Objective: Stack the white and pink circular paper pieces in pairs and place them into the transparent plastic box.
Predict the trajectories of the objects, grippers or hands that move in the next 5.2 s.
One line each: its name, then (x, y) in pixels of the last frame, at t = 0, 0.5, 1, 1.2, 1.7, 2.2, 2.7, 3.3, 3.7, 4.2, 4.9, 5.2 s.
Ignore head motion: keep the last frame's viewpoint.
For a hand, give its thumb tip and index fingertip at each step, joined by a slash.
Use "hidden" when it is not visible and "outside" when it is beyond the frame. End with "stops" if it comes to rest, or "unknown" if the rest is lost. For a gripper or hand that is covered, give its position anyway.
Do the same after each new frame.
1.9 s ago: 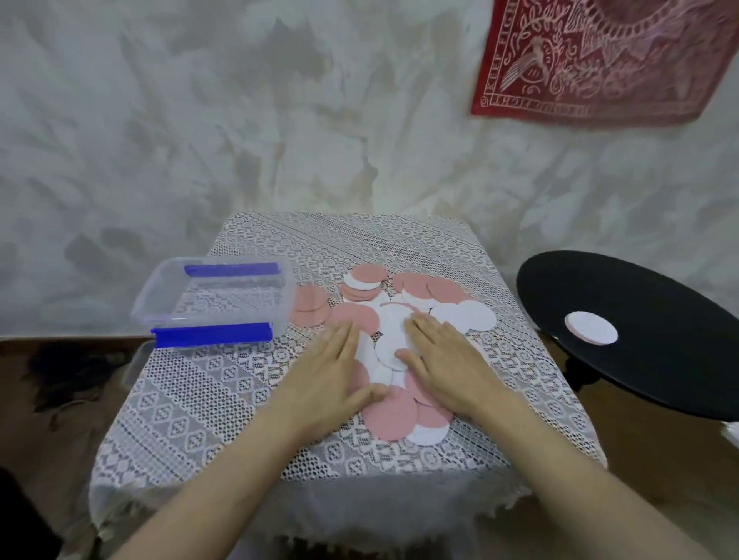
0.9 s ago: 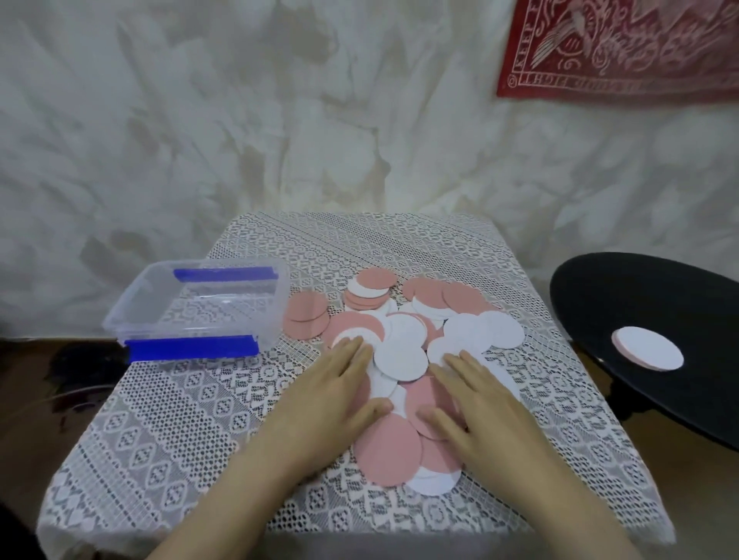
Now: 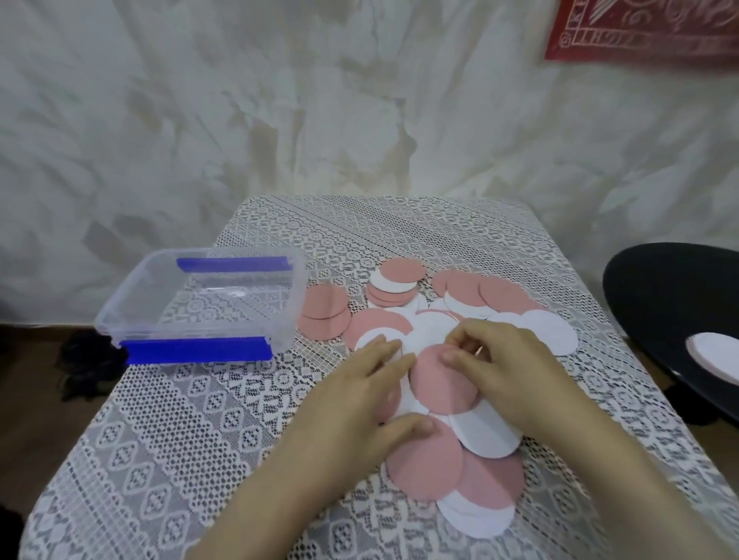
pink paper circle: (445, 379) (404, 420) (376, 404) (373, 399) (378, 411) (378, 406) (379, 412) (372, 414) (376, 419) hidden hidden hidden
pink paper circle: (425, 458) (425, 458) (425, 458) (419, 463) (419, 460) (418, 455) (422, 453) (433, 441) (420, 399) (360, 393) (369, 403) (348, 425)
white paper circle: (427, 339) (427, 339) (427, 339) (427, 339) (427, 339) (427, 339) (427, 339) (427, 339) (427, 339) (427, 339) (444, 358) (387, 406)
left hand: (442, 421)/(418, 338) (402, 387)/(393, 395) (360, 372)/(369, 380) (358, 369)/(369, 377) (360, 375)/(372, 384) (362, 368)/(376, 377) (363, 370)/(375, 381) (358, 372)/(372, 382) (366, 375)/(384, 381) (336, 374)/(358, 369) (348, 379)/(372, 366) (354, 403)/(376, 382)
right hand: (440, 354)/(451, 361) (437, 397)/(428, 394) (416, 432)/(435, 411) (407, 453)/(428, 418) (414, 463)/(431, 424) (421, 450)/(417, 402) (423, 447)/(433, 417) (439, 436)/(441, 408) (436, 385)/(433, 401) (394, 398)/(429, 376) (464, 363)/(473, 380) (403, 410)/(400, 398)

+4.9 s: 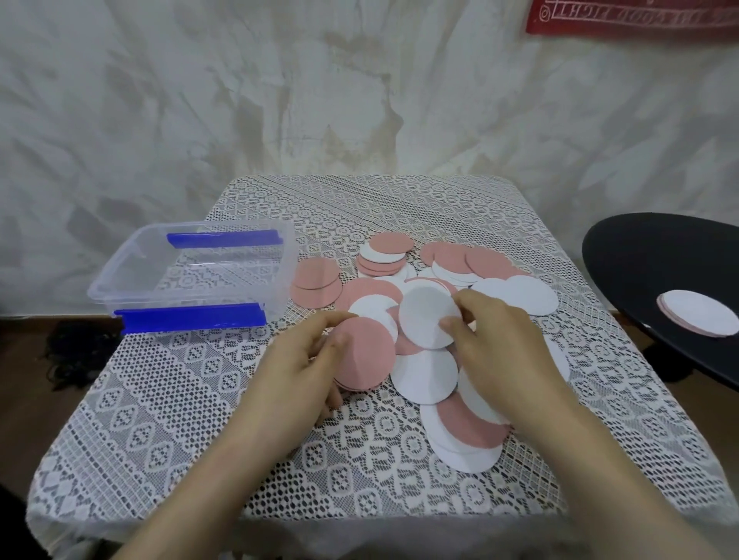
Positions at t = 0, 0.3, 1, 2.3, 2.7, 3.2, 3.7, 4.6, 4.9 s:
pink paper circle: (361, 352) (343, 369) hidden hidden hidden hidden hidden hidden hidden
white paper circle: (430, 316) (377, 358) (342, 392) (204, 252) (226, 283) (205, 303) (192, 291) (200, 292) (200, 292)
clear plastic box with blue clips: (200, 275) (200, 275) (200, 275) (200, 275) (227, 294) (223, 289) stops
left hand: (341, 329)/(363, 318) (348, 346)/(366, 327) (341, 392)/(340, 389) (152, 240)/(137, 210) (131, 291)/(126, 252) (152, 282)/(128, 241) (149, 285)/(129, 241) (207, 252)/(189, 209) (319, 268)/(281, 199)
right hand: (447, 316)/(455, 331) (392, 356)/(389, 345) (354, 397)/(369, 407) (221, 242)/(217, 240) (237, 269)/(237, 271) (211, 284)/(223, 276) (203, 308)/(200, 283) (241, 257)/(257, 230) (350, 255)/(355, 236)

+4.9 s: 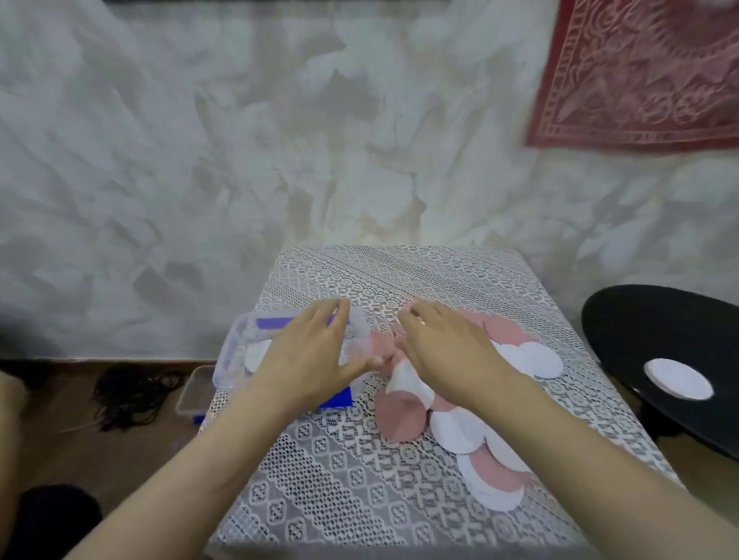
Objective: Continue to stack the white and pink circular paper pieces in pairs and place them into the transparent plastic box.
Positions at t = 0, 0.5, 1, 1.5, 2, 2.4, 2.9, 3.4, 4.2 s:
white paper circle: (454, 367) (454, 367) (454, 367) (455, 364) (443, 410) (401, 415) (404, 415) (381, 446) (382, 444)
pink paper circle: (447, 391) (447, 391) (447, 391) (447, 391) (447, 391) (439, 389) (460, 360) (392, 427) (384, 423)
pink paper circle: hidden hidden hidden hidden hidden hidden (466, 401) (454, 394) (436, 382)
left hand: (383, 352)/(346, 289) (484, 408)/(439, 355) (477, 408)/(435, 358) (471, 407)/(436, 359) (433, 403)/(426, 398) (390, 399)/(387, 410) (393, 398)/(397, 403) (381, 422)/(389, 420) (370, 415)/(382, 415)
right hand: (401, 336)/(402, 318) (473, 391)/(475, 364) (470, 383)/(470, 379) (462, 370)/(469, 346) (453, 397)/(457, 403) (447, 391)/(448, 386) (470, 356)/(484, 371) (395, 415)/(407, 415) (443, 369)/(443, 374)

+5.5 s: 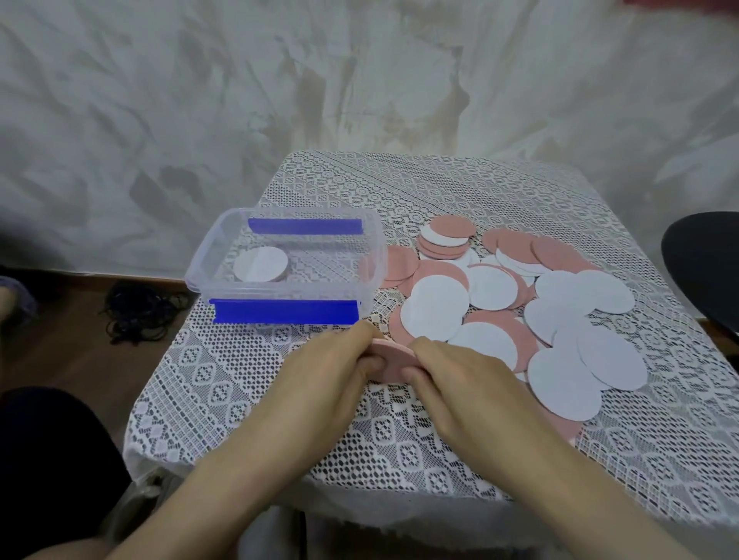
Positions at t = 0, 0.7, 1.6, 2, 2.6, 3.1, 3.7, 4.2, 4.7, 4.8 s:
pink paper circle: (390, 360) (288, 244) (254, 274) (257, 261) (265, 261) stops
left hand: (379, 354)/(378, 359) (238, 253)/(233, 217) (221, 247)/(200, 199) (218, 251)/(209, 211) (246, 236)/(229, 201) (434, 255)/(404, 186) (508, 338)/(468, 298) (485, 336)/(468, 304) (456, 371)/(447, 327) (462, 368)/(454, 322)
right hand: (399, 377)/(425, 381) (308, 233)/(301, 239) (256, 294)/(267, 264) (265, 283)/(271, 260) (283, 240)/(297, 217) (451, 256)/(460, 214) (530, 332)/(525, 324) (519, 341)/(510, 321) (474, 356)/(485, 318) (481, 344)/(495, 328)

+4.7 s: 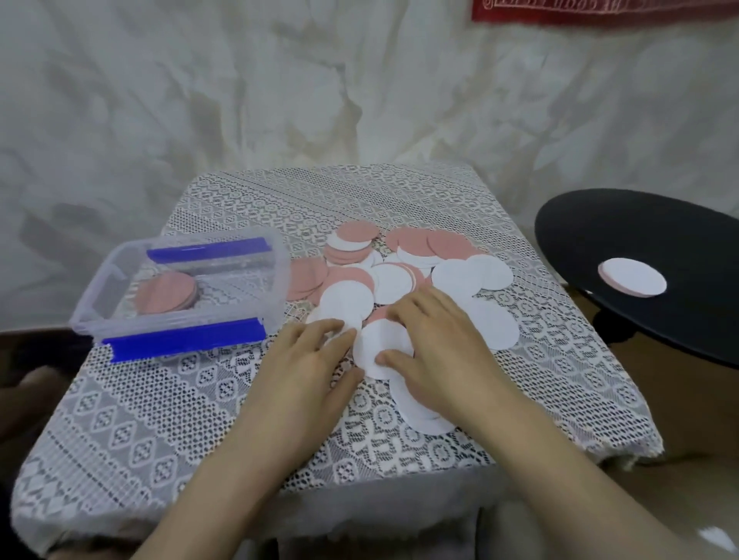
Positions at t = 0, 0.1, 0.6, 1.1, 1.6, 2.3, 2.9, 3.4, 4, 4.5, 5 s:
white paper circle: (383, 349) (385, 348) (392, 329) (373, 341) (363, 333) (352, 359) hidden hidden hidden hidden hidden
white paper circle: (449, 368) (449, 368) (449, 368) (461, 363) (436, 354) (384, 349) (341, 337) (330, 346) hidden hidden hidden
pink paper circle: (379, 314) (379, 314) (379, 314) (379, 314) (379, 314) (379, 314) (396, 323) (374, 326) (307, 367) (306, 374) (210, 317)
left hand: (359, 367)/(351, 328) (363, 364)/(356, 322) (386, 322)/(381, 317) (365, 329)/(362, 339) (353, 321)/(354, 329) (349, 330)/(368, 344) (330, 329)/(343, 323) (316, 327)/(341, 325) (301, 371)/(311, 349) (294, 370)/(287, 381) (205, 315)/(195, 328)
right hand: (374, 351)/(382, 314) (379, 338)/(388, 322) (402, 307)/(399, 324) (451, 379)/(442, 328) (425, 347)/(432, 318) (385, 334)/(374, 327) (387, 323)/(404, 304) (383, 315)/(389, 323) (324, 369)/(331, 370) (316, 375)/(334, 378) (234, 305)/(245, 321)

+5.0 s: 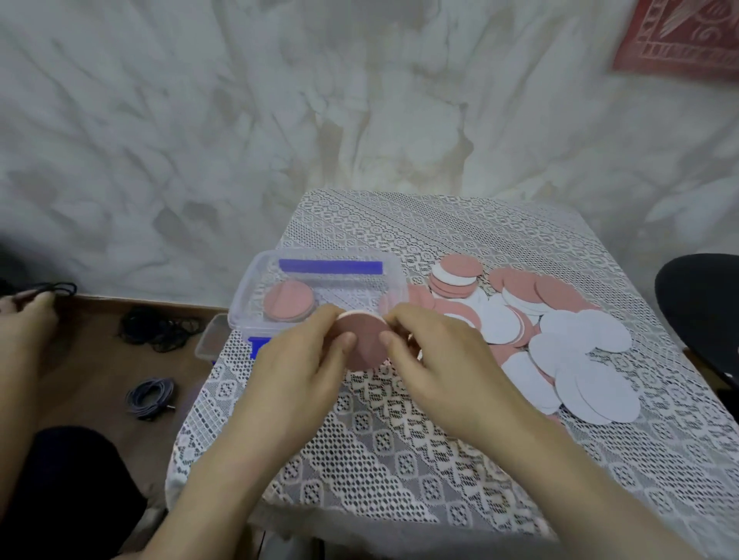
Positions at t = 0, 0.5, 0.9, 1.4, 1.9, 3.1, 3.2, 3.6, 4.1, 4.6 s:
pink paper circle: (361, 341) (288, 280) (290, 302) (284, 298) (281, 295) hidden hidden (295, 298) stops
left hand: (350, 337)/(345, 348) (278, 288)/(274, 262) (270, 284)/(246, 248) (267, 284)/(246, 248) (268, 288)/(248, 251) (335, 271)/(318, 231) (374, 276)/(353, 238) (511, 331)/(481, 300) (513, 363)/(486, 339) (520, 391)/(488, 358)
right hand: (382, 333)/(389, 349) (318, 275)/(312, 284) (307, 293)/(308, 288) (290, 313)/(303, 301) (297, 320)/(301, 307) (358, 268)/(363, 238) (397, 269)/(402, 241) (529, 342)/(539, 311) (541, 354)/(535, 330) (575, 386)/(577, 351)

